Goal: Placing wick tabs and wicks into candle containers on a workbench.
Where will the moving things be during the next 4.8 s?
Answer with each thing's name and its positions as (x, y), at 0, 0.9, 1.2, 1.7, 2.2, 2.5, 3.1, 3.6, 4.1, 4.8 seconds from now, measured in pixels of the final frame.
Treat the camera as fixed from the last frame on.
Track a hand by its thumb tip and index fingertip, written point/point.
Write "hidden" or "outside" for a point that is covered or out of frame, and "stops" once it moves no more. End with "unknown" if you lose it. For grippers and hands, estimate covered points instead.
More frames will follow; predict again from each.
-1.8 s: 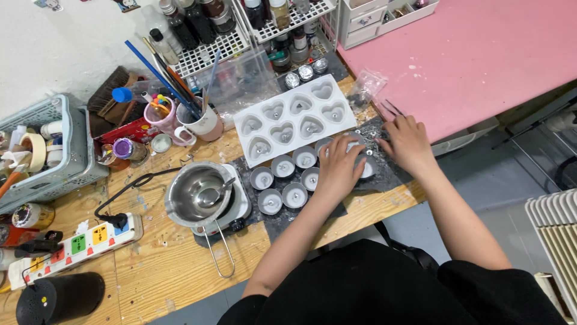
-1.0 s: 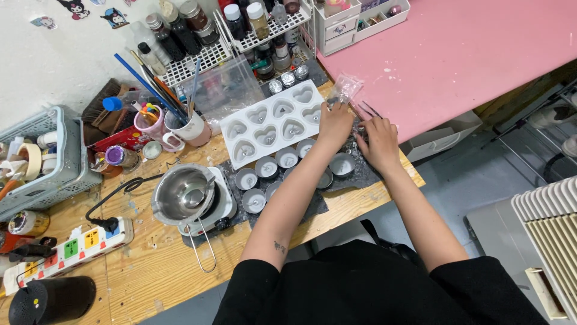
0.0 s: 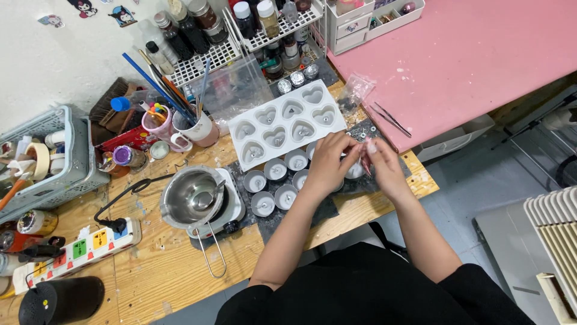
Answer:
short wick with metal tab: (365, 143) (351, 142) (350, 140) (351, 138) (346, 142) (341, 136) (307, 90) stops
left hand: (360, 150)/(355, 150) (346, 153)/(347, 145) (346, 150)/(345, 145) (347, 150)/(346, 144) (348, 153)/(346, 146) (340, 147)/(337, 141) (329, 148)/(324, 139) stops
right hand: (370, 146)/(363, 151) (359, 150)/(347, 150) (356, 149)/(345, 150) (358, 147)/(352, 146) (352, 148)/(354, 143) (347, 142)/(350, 138) (314, 92)/(313, 88) stops

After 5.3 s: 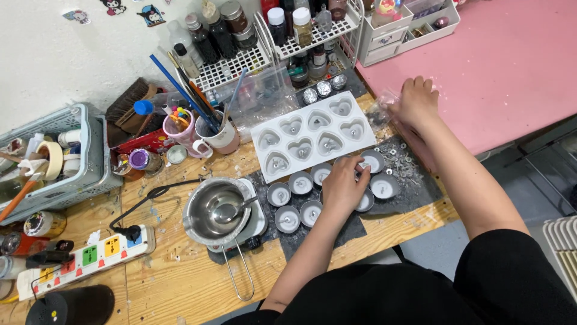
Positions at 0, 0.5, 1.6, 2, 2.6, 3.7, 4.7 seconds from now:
small clear zip bag of wick tabs: (385, 107) (400, 116) (359, 214) (363, 196) (348, 196) (321, 177) (323, 180)
left hand: (369, 170)/(363, 162) (373, 169)/(369, 161) (351, 209)/(346, 211) (338, 186)/(341, 180) (335, 192)/(333, 184) (308, 175)/(308, 171) (312, 177)/(310, 171)
right hand: (387, 107)/(408, 87) (406, 105)/(410, 109) (371, 209)/(378, 214) (385, 191)/(391, 189) (365, 204)/(359, 190) (369, 205)/(367, 195) (363, 208)/(364, 202)

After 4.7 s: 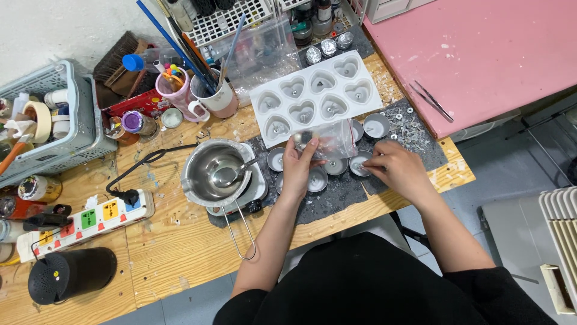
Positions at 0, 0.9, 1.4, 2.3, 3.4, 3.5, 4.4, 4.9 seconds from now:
small clear zip bag of wick tabs: (326, 142) (333, 144) (334, 144) (335, 143) (348, 156) (348, 156) (347, 160) (339, 150)
left hand: (314, 140)/(312, 134) (320, 142)/(319, 136) (322, 142)/(319, 136) (323, 142)/(320, 134) (330, 150)/(333, 146) (332, 151)/(336, 148) (333, 153)/(331, 148) (323, 148)/(321, 142)
right hand: (367, 171)/(367, 166) (362, 167)/(364, 162) (365, 167)/(365, 162) (364, 166)/(366, 163) (374, 161)/(372, 148) (370, 163)/(364, 147) (361, 167)/(354, 156) (416, 149)/(418, 134)

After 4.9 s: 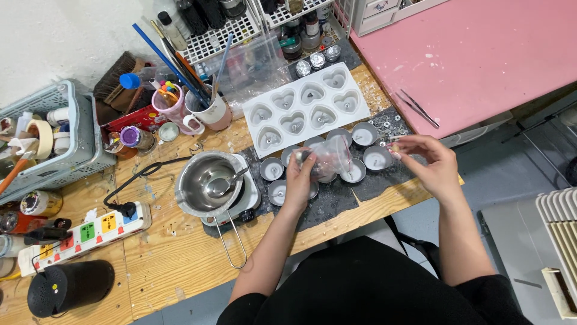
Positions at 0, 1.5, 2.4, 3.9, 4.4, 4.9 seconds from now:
small round metal wick tab: (394, 147) (383, 158) stops
right hand: (400, 155)/(401, 141) (389, 157)/(386, 147) (390, 156)/(388, 151) (388, 159)/(385, 153) (390, 162)/(385, 157) (385, 163)/(382, 159)

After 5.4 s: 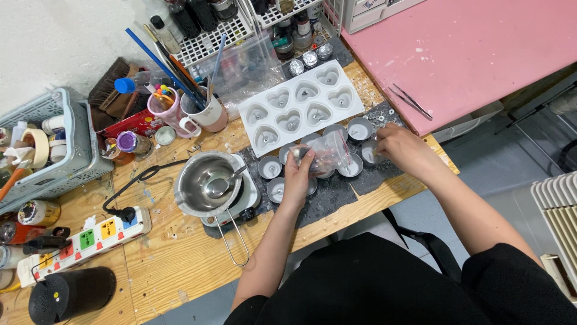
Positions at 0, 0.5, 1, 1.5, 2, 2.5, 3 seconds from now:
small clear zip bag of wick tabs: (325, 153) (325, 153) (327, 153) (336, 159) (335, 159) (338, 164) (335, 164)
left hand: (310, 152)/(309, 149) (309, 152)/(308, 148) (311, 152)/(311, 149) (312, 156)/(320, 148) (309, 155)/(322, 148) (307, 154)/(321, 156) (311, 155)/(321, 147)
right hand: (382, 157)/(380, 154) (376, 158)/(376, 155) (386, 151)/(382, 144) (357, 162)/(350, 152) (357, 162)/(345, 155) (355, 168)/(345, 161) (348, 171)/(335, 162)

